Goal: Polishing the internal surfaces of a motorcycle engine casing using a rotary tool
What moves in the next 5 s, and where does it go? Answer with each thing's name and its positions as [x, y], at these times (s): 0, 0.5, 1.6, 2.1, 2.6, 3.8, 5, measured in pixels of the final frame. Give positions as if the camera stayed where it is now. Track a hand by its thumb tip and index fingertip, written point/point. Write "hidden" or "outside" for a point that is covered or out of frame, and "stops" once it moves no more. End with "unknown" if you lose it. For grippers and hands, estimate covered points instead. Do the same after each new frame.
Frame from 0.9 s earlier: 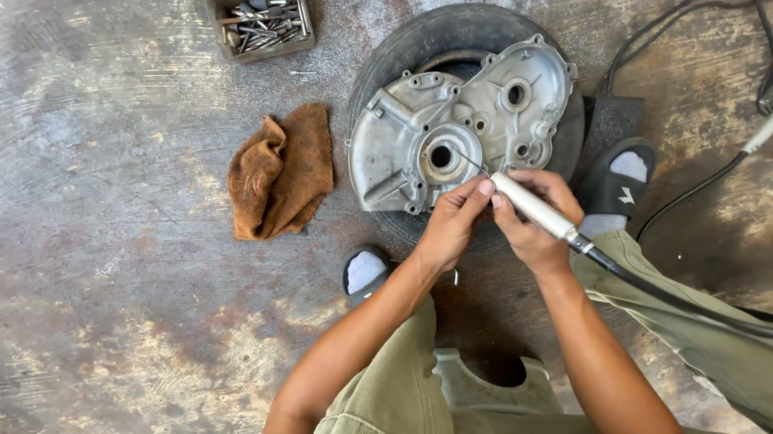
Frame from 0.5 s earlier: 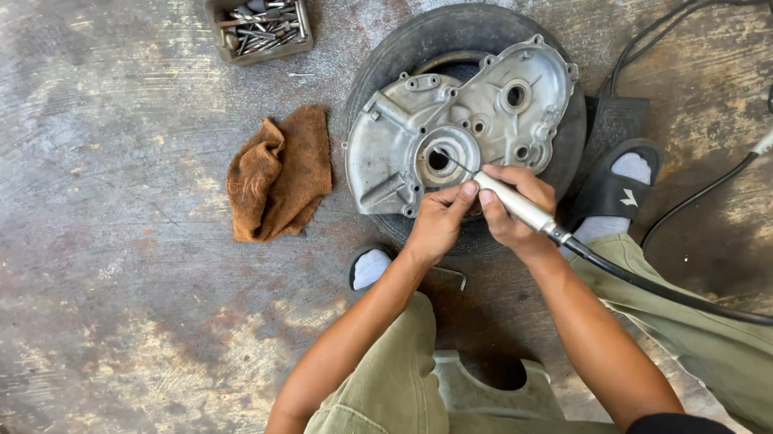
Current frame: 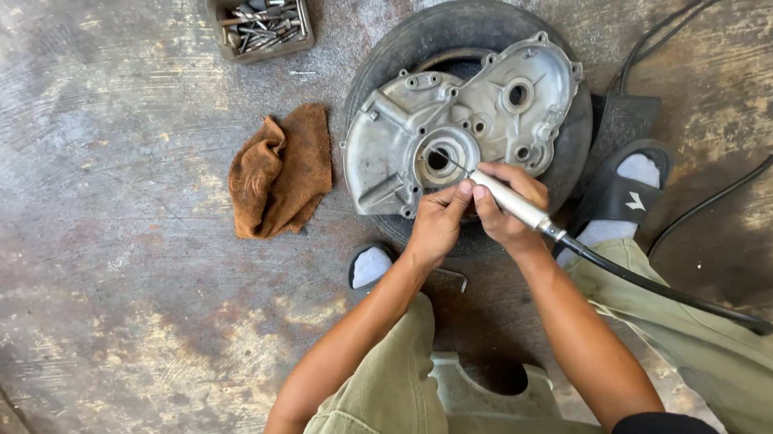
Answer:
white rotary tool handpiece with black flexible shaft: [511, 201] [519, 196] [582, 176] [585, 208] [528, 188] [483, 259] [481, 237]
left hand: [468, 181]/[480, 186] [472, 184]/[480, 182] [444, 208]/[412, 183] [427, 200]/[379, 153] [450, 211]/[375, 154] [458, 241]/[389, 163] [453, 222]/[396, 165]
right hand: [478, 179]/[479, 164] [482, 178]/[487, 165] [532, 165]/[545, 144] [541, 209]/[532, 183] [490, 190]/[491, 160] [454, 240]/[465, 222] [452, 223]/[460, 205]

